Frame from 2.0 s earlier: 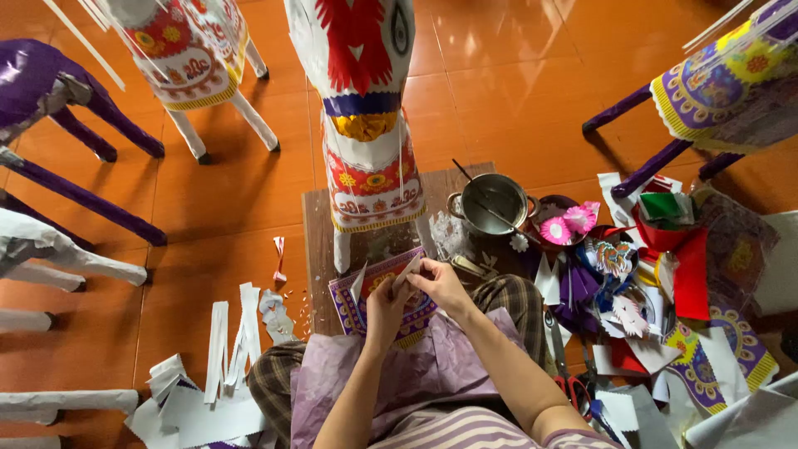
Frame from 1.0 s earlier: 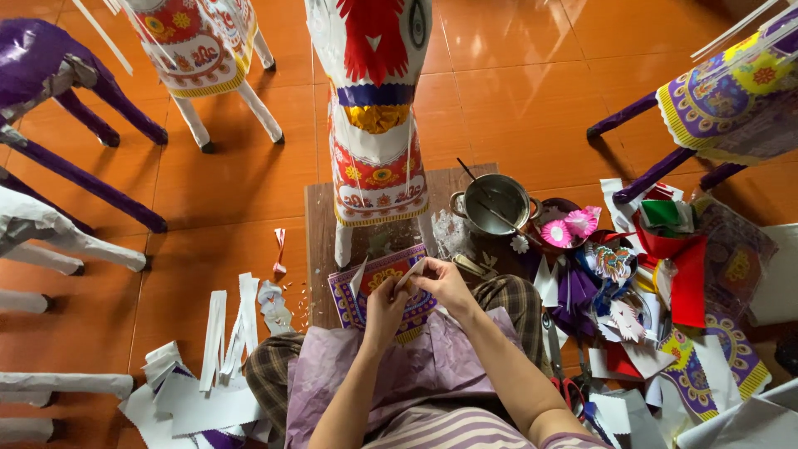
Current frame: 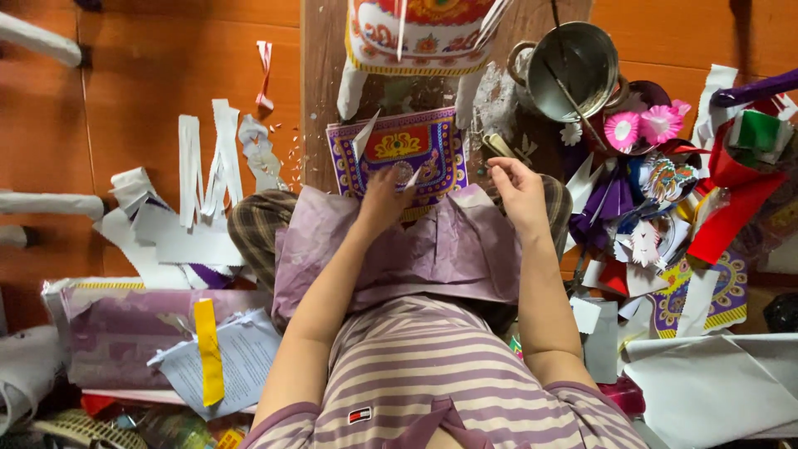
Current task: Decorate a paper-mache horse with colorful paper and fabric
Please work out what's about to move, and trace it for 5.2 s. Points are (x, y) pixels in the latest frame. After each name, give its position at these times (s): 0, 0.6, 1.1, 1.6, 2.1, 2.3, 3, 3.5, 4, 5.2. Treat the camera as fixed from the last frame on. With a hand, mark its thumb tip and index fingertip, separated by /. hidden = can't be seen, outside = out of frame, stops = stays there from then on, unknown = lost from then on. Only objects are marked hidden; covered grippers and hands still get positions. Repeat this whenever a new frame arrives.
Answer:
pointed white paper ear with gold inside: (411, 180) (388, 200) stops
pointed white paper ear with gold inside: (364, 136) (367, 139) (405, 149) (438, 178) (429, 181) (428, 190) (429, 211) (426, 215) (399, 171) (352, 157)
left hand: (414, 189)/(400, 169) (361, 152)/(350, 136) (410, 168)/(402, 156) (423, 196)/(427, 182) (414, 183)/(416, 181) (409, 186)/(415, 186) (416, 209)/(418, 214) (415, 210)/(410, 214) (387, 175)/(393, 175) (350, 183)/(350, 164)
right hand: (495, 169)/(488, 161) (506, 97)/(521, 88) (517, 91)/(533, 87) (449, 184)/(446, 147) (458, 175)/(456, 140) (438, 203)/(430, 187) (429, 220)/(429, 219) (448, 213)/(448, 217) (471, 169)/(471, 166) (452, 185)/(442, 172)

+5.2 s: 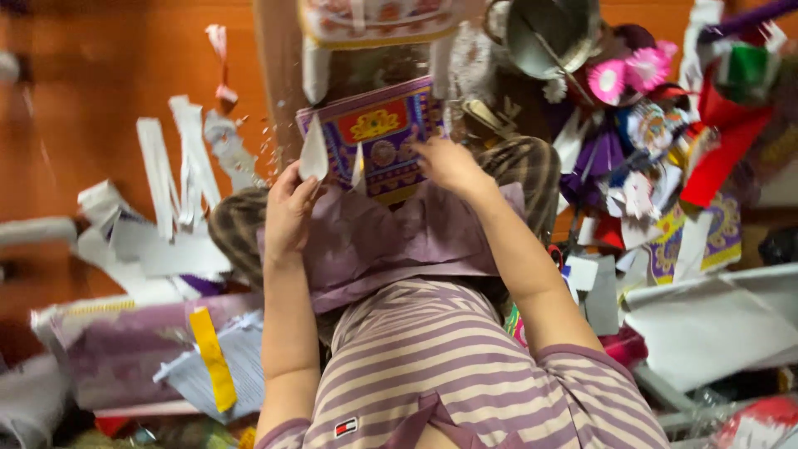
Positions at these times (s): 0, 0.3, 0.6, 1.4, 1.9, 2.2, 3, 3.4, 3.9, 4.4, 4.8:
pointed white paper ear with gold inside: (313, 152) (332, 151) (352, 148) (356, 160) (358, 162) (359, 165) (359, 166) (359, 165) (362, 164) (376, 162) (401, 167)
left hand: (316, 179)/(313, 159) (335, 172)/(332, 152) (345, 174)/(343, 154) (350, 180)/(359, 163) (352, 182)/(359, 165) (354, 185)/(361, 168) (353, 186)/(359, 168) (354, 187)/(362, 168) (357, 187)/(364, 167) (374, 187)/(378, 163) (391, 188)/(398, 176)
right hand: (427, 162)/(416, 149) (534, 110)/(527, 102) (517, 120)/(510, 109) (524, 117)/(525, 120) (522, 121)/(526, 126) (526, 123)/(526, 126) (525, 120)/(528, 123) (527, 119)/(530, 123) (524, 117)/(526, 120) (417, 171)/(422, 166) (409, 182)/(410, 153)

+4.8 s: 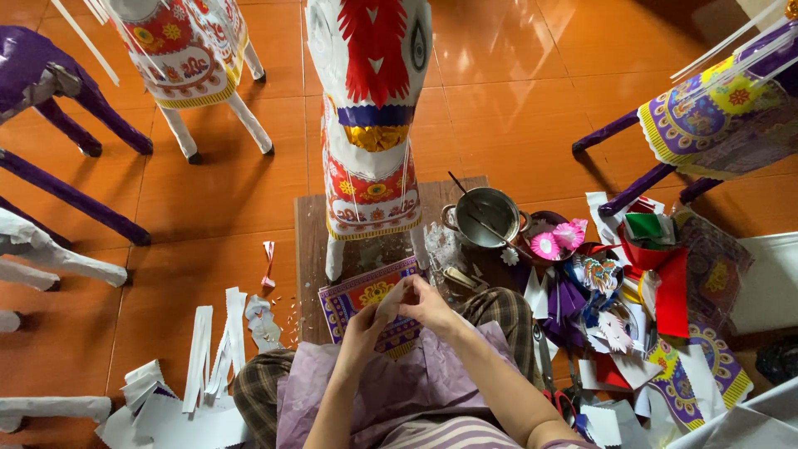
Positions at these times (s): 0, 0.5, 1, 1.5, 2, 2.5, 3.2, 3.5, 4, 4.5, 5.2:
pointed white paper ear with gold inside: (390, 302) (398, 300) (399, 303) (389, 310) (396, 305) (394, 305) (394, 288) (399, 288) (399, 293) stops
left hand: (384, 319)/(389, 310) (394, 318)/(397, 313) (397, 324)/(401, 315) (392, 316)/(395, 312) (393, 318)/(396, 315) (386, 317)/(389, 320) (390, 294)/(395, 300) (397, 299)/(401, 298) (397, 304)/(396, 307) (400, 309)/(401, 312) (402, 310)/(403, 317)
right hand: (397, 311)/(396, 290) (400, 310)/(395, 304) (401, 309)/(396, 304) (392, 315)/(392, 309) (390, 315)/(393, 309) (394, 304)/(389, 302) (401, 290)/(401, 276) (396, 289)/(398, 283) (397, 295)/(399, 287) (407, 295)/(403, 295) (401, 299)/(399, 299)

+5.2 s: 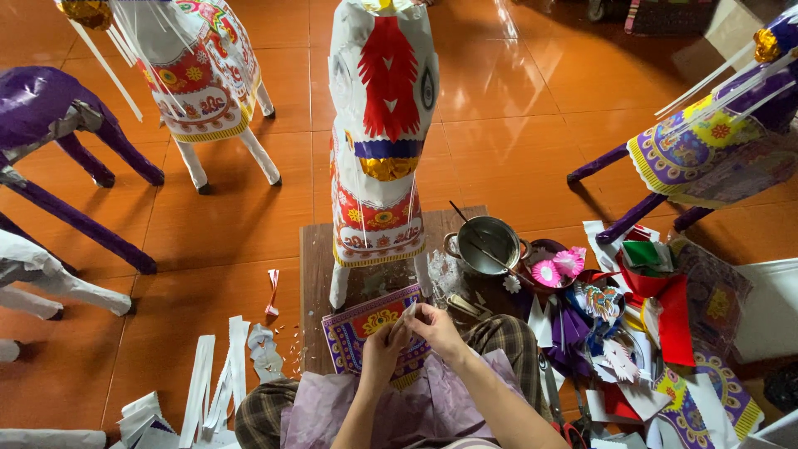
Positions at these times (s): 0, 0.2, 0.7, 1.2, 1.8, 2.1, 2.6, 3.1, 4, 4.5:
right hand: (404, 319)/(402, 320) (407, 314)/(406, 302) (427, 303)/(425, 305) (503, 300)/(499, 298) (493, 293)/(493, 290) (490, 294)/(491, 290) (490, 294)/(490, 290) (488, 292)/(489, 289) (423, 317)/(420, 312) (417, 322)/(415, 318)

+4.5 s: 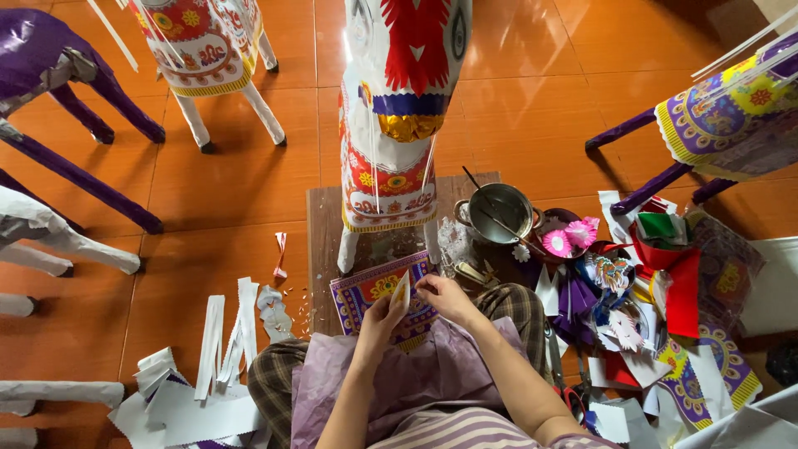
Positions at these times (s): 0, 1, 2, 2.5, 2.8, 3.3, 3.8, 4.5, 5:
right hand: (417, 293)/(415, 288) (417, 292)/(410, 295) (420, 297)/(413, 297) stops

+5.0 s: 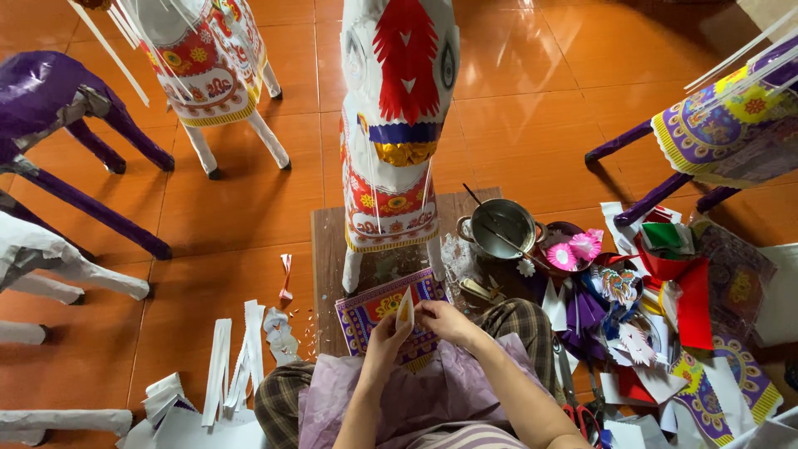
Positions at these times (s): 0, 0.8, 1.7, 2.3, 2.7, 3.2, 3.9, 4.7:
pointed white paper ear with gold inside: (405, 309) (400, 308) (401, 323) (412, 339) (417, 341) (413, 334) (383, 312) (395, 321)
left hand: (408, 327)/(410, 316) (404, 322)/(406, 311) (398, 338)/(400, 328) (407, 348)/(410, 350) (411, 352)/(415, 353) (412, 350)/(425, 339) (391, 349)/(388, 332) (396, 350)/(392, 346)
right hand: (422, 319)/(413, 318) (418, 320)/(410, 317) (416, 315)/(413, 309) (414, 336)/(414, 329) (416, 338)/(419, 336) (421, 325)/(417, 324) (392, 339)/(386, 343) (502, 251)/(498, 247)

